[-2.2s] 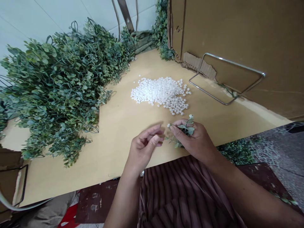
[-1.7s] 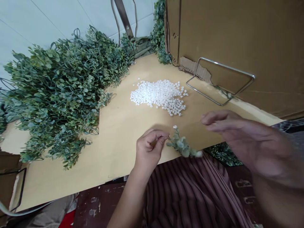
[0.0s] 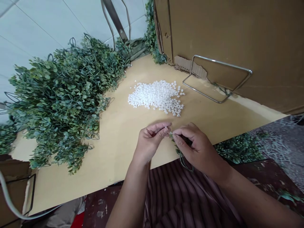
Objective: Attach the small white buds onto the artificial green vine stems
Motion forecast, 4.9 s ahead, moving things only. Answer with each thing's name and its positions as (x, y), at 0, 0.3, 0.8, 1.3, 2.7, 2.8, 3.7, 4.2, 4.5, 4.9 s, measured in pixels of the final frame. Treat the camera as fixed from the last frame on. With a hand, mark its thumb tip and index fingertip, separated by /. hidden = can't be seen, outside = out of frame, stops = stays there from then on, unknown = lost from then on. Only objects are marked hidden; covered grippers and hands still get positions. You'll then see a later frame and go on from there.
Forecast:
left hand: (174, 130)/(171, 125) (171, 133)/(167, 128) (173, 134)/(168, 130) (179, 135)/(173, 134) (171, 135)/(168, 131) (170, 135)/(168, 129) (172, 135)/(167, 132) (175, 135)/(170, 134) (175, 135)/(170, 134) (178, 137)/(171, 134)

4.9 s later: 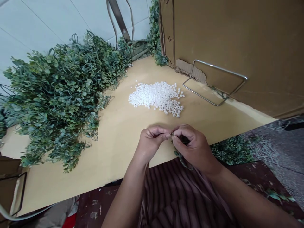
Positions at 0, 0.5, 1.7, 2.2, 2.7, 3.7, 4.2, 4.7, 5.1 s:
green vine sprig: hidden hidden hidden (90, 129) (98, 129) (170, 134) (174, 139) (171, 142) (170, 144)
left hand: (178, 136)/(171, 134) (177, 135)/(171, 134) (128, 132)/(127, 129) (96, 136)/(95, 136) (99, 135)/(98, 136) (167, 145)/(176, 141) (153, 110)/(157, 110) (168, 128)/(165, 121) (167, 133)/(163, 128)

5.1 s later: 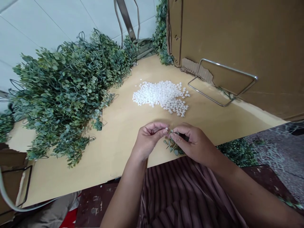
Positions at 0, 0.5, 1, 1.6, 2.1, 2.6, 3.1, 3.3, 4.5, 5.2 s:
green vine sprig: (175, 143) (176, 144) (176, 144) (175, 145) (176, 145) (178, 139) (180, 140) (174, 139) (184, 134) (180, 135)
small white bud: (167, 129) (167, 130) hidden hidden hidden (178, 124) (186, 127) (179, 126) (189, 124) (185, 124)
left hand: (172, 131)/(168, 127) (173, 132)/(168, 129) (174, 133)/(170, 130) (173, 131)/(169, 129) (176, 133)/(170, 130) (167, 128)/(168, 123) (173, 129)/(170, 130) (169, 127)/(165, 130) (163, 111)/(167, 109) (174, 123)/(171, 121)
right hand: (172, 135)/(175, 143) (172, 136)/(178, 144) (174, 135)/(178, 144) (174, 134)/(176, 141) (174, 134)/(177, 142) (178, 127)/(176, 132) (179, 133)/(186, 136) (174, 136)/(176, 132) (183, 128)/(182, 130) (177, 128)/(179, 133)

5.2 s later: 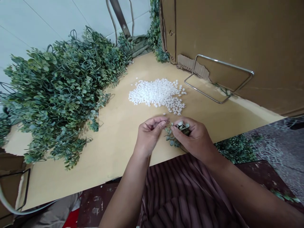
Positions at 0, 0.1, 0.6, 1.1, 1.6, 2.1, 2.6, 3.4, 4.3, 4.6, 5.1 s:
green vine sprig: (176, 134) (175, 135) (174, 137) (174, 138) (175, 140) (174, 137) (174, 138) (178, 138) (166, 147) (164, 148) (173, 144)
small white bud: (181, 123) (178, 123) (179, 127) (180, 128) (179, 129) (182, 126) (181, 127) (187, 124) hidden hidden hidden
small white bud: (166, 122) (166, 124) (167, 127) hidden hidden hidden hidden (175, 122) hidden hidden hidden
left hand: (170, 122)/(167, 120) (170, 122)/(167, 120) (171, 127)/(166, 123) (171, 128)/(167, 124) (176, 131)/(171, 129) (173, 127)/(169, 126) (174, 127)/(170, 128) (174, 136)/(170, 132) (164, 130)/(159, 130) (162, 128)/(160, 128) (162, 122)/(166, 123)
right hand: (173, 127)/(175, 132) (171, 128)/(174, 134) (171, 130)/(174, 135) (171, 131)/(176, 137) (172, 132)/(176, 138) (173, 129)/(174, 133) (173, 130)/(173, 133) (174, 126)/(176, 129) (163, 136)/(159, 135) (164, 134)/(165, 140) (170, 128)/(171, 136)

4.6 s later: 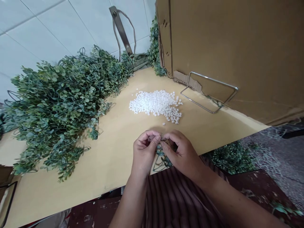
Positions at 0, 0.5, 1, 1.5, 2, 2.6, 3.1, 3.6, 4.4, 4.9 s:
green vine sprig: (164, 155) (173, 152) (176, 149) (174, 159) (176, 161) (177, 163) (184, 163) hidden hidden hidden
green vine sprig: (93, 132) (93, 132) (93, 132) (93, 132) (93, 132) (93, 132) (93, 132) (91, 129) (163, 130) (166, 134)
small white bud: (163, 124) (163, 124) (162, 123) (165, 135) hidden hidden (171, 140) hidden hidden hidden
left hand: (162, 135)/(160, 136) (162, 129)/(166, 131) (161, 124)/(164, 126) (168, 135)/(166, 135) (169, 138)/(165, 137) (170, 140)/(166, 138) (161, 140)/(160, 138) (94, 133)/(94, 130) (152, 142)/(159, 138) (159, 148)/(168, 147)
right hand: (164, 141)/(164, 147) (169, 135)/(170, 143) (173, 134)/(181, 145) (169, 141)/(178, 152) (170, 142)/(180, 151) (170, 142)/(180, 153) (171, 145)/(177, 154) (180, 115)/(177, 123) (169, 133)/(171, 130) (162, 129)/(164, 130)

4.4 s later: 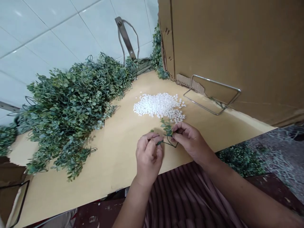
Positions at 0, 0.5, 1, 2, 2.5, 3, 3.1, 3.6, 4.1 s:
green vine sprig: (167, 132) (170, 135) (172, 139) (168, 148) (167, 148) (167, 149) (167, 150) (168, 147) (172, 149)
small white bud: hidden hidden hidden (161, 138) (161, 138) (163, 139) (164, 140) (165, 135) (168, 140)
left hand: (157, 143)/(163, 139) (164, 149)/(173, 148) (150, 123)/(156, 121) (165, 139)/(161, 137) (165, 140)/(161, 137) (169, 142)/(163, 139) (171, 142)/(165, 139) (160, 141)/(160, 139) (165, 141)/(163, 139)
right hand: (173, 134)/(175, 131) (166, 131)/(168, 131) (171, 127)/(170, 133) (167, 139)/(166, 145) (168, 141)/(166, 146) (168, 142)/(168, 149) (169, 142)/(168, 149) (168, 137)/(168, 145) (164, 144)/(170, 152)

